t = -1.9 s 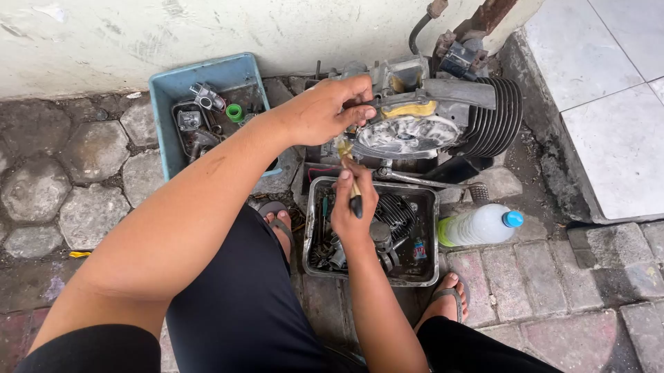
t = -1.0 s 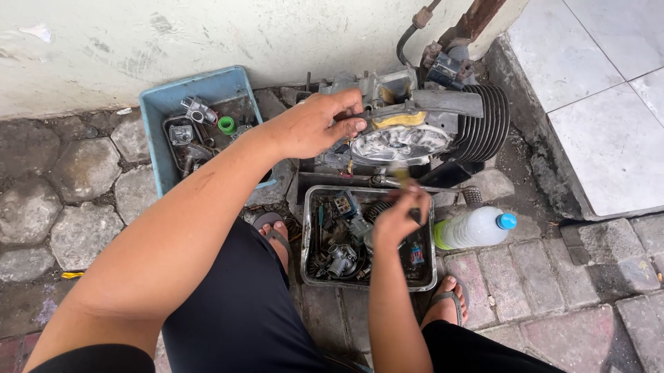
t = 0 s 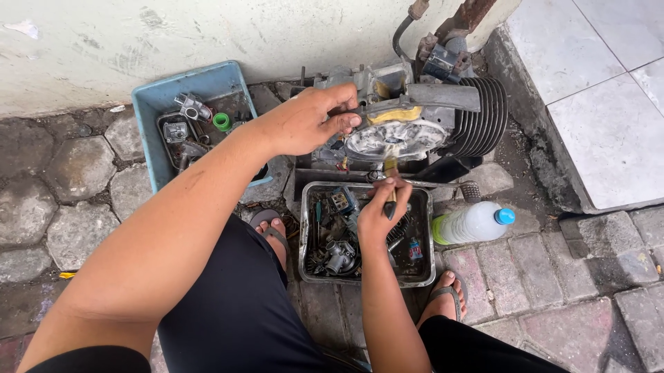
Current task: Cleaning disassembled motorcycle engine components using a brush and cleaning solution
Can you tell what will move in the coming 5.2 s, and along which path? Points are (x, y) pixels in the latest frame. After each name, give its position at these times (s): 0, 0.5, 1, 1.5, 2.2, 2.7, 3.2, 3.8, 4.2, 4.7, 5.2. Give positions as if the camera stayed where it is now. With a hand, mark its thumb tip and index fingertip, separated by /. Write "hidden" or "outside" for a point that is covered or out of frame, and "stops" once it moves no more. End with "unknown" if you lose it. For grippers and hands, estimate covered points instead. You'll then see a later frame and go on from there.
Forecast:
wooden paintbrush with black handle tip: (390, 181) (377, 181) (387, 178) (397, 181) (404, 177) (413, 179) (418, 181) (402, 180) (407, 180) (405, 182) (412, 187)
right hand: (392, 181)/(385, 182) (383, 182)/(376, 173) (391, 181)/(385, 175) (401, 183)/(393, 186) (399, 185)/(400, 177) (422, 184)/(418, 178) (427, 179)/(416, 185) (405, 180)/(399, 184) (411, 182)/(406, 186) (410, 183)/(403, 188) (420, 194)/(416, 193)

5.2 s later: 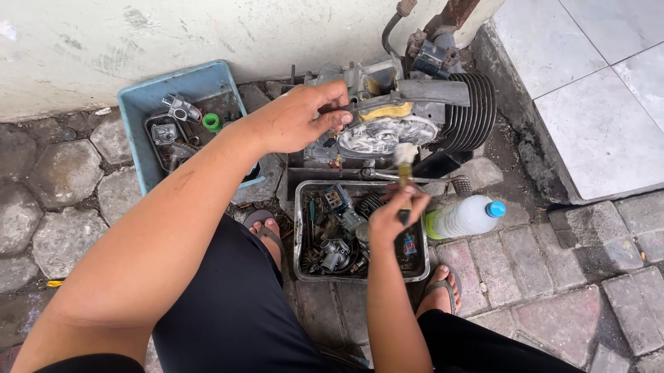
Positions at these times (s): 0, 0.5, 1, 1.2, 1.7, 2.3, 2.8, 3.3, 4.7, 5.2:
wooden paintbrush with black handle tip: (405, 182) (404, 185) (356, 176) (377, 178) (334, 176) (382, 182) (435, 181) (435, 182) (428, 181) (400, 171)
right hand: (413, 189)/(409, 189) (410, 187)/(405, 188) (361, 167)/(352, 164) (389, 175)/(378, 170) (337, 178)/(330, 179) (393, 177)/(382, 174) (449, 183)/(441, 178) (447, 181)/(443, 171) (439, 180)/(431, 174) (411, 169)/(399, 171)

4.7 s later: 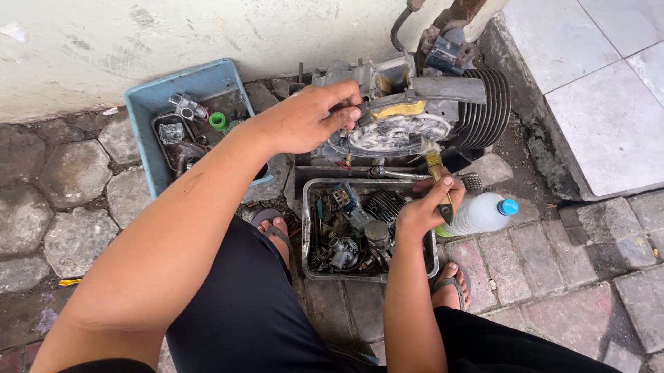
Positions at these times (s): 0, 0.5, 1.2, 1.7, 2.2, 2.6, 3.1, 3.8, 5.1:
wooden paintbrush with black handle tip: (439, 180) (411, 171) (404, 168) (414, 176) (416, 176) (433, 178) (422, 179) (416, 175) (411, 176)
right hand: (450, 180)/(442, 174) (422, 169)/(410, 171) (415, 164)/(403, 162) (423, 177)/(416, 172) (421, 178)/(416, 173) (447, 176)/(437, 167) (432, 179)/(426, 172) (420, 175)/(414, 174) (419, 179)/(410, 179)

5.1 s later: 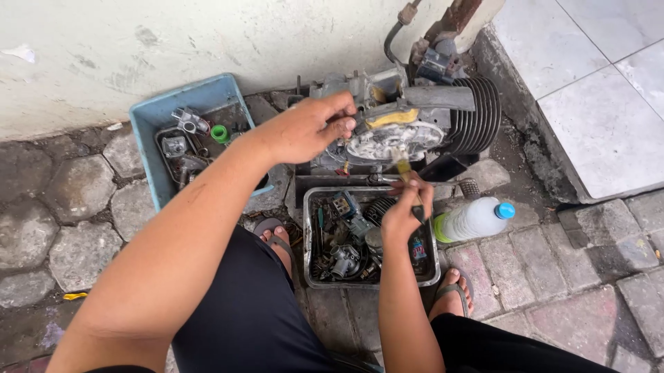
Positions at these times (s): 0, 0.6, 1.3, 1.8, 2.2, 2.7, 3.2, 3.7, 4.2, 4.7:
wooden paintbrush with black handle tip: (408, 181) (432, 138) (411, 168) (377, 189) (380, 182) (395, 176) (367, 188) (401, 178) (421, 173) (407, 176)
left hand: (348, 124)/(352, 130) (350, 121)/(345, 120) stops
right hand: (415, 184)/(407, 184) (401, 137)/(424, 147) (410, 181)/(414, 178) (380, 197)/(383, 197) (379, 191)/(385, 189) (384, 192)/(391, 179) (373, 204)/(370, 196) (395, 194)/(400, 187) (417, 193)/(421, 180) (402, 196)/(408, 189)

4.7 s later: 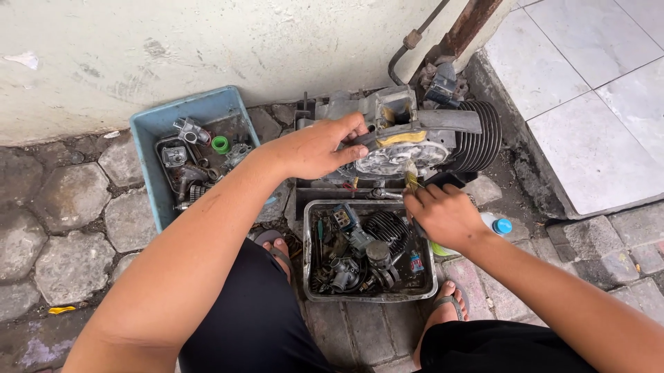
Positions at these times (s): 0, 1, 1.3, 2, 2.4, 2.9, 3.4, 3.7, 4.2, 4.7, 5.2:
wooden paintbrush with black handle tip: (413, 191) (378, 192) (377, 192) (390, 186) (391, 182) (379, 188) (401, 188) (393, 189) (404, 195) (412, 195) (406, 198)
right hand: (408, 210)/(414, 203) (378, 203)/(383, 198) (379, 204)/(381, 200) (384, 187)/(386, 187) (383, 181)/(387, 184) (374, 190)/(375, 188) (400, 198)/(407, 194) (398, 208)/(404, 204) (402, 204)/(410, 203) (409, 205)/(414, 205) (410, 210)/(412, 210)

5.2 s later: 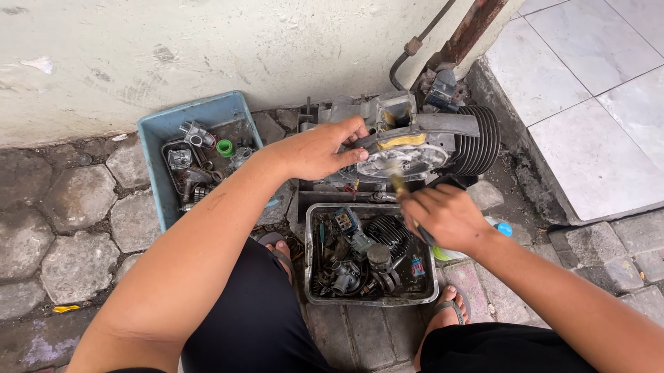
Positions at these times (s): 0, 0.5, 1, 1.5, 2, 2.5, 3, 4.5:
wooden paintbrush with black handle tip: (407, 201) (425, 189) (415, 193) (418, 190) (429, 191) (441, 187) (441, 186) (454, 183)
right hand: (410, 212)/(412, 212) (419, 199)/(426, 198) (409, 206)/(418, 204) (411, 199)/(418, 197) (422, 196)/(431, 195) (435, 189)/(444, 191) (434, 187)/(443, 191) (447, 181)/(455, 185)

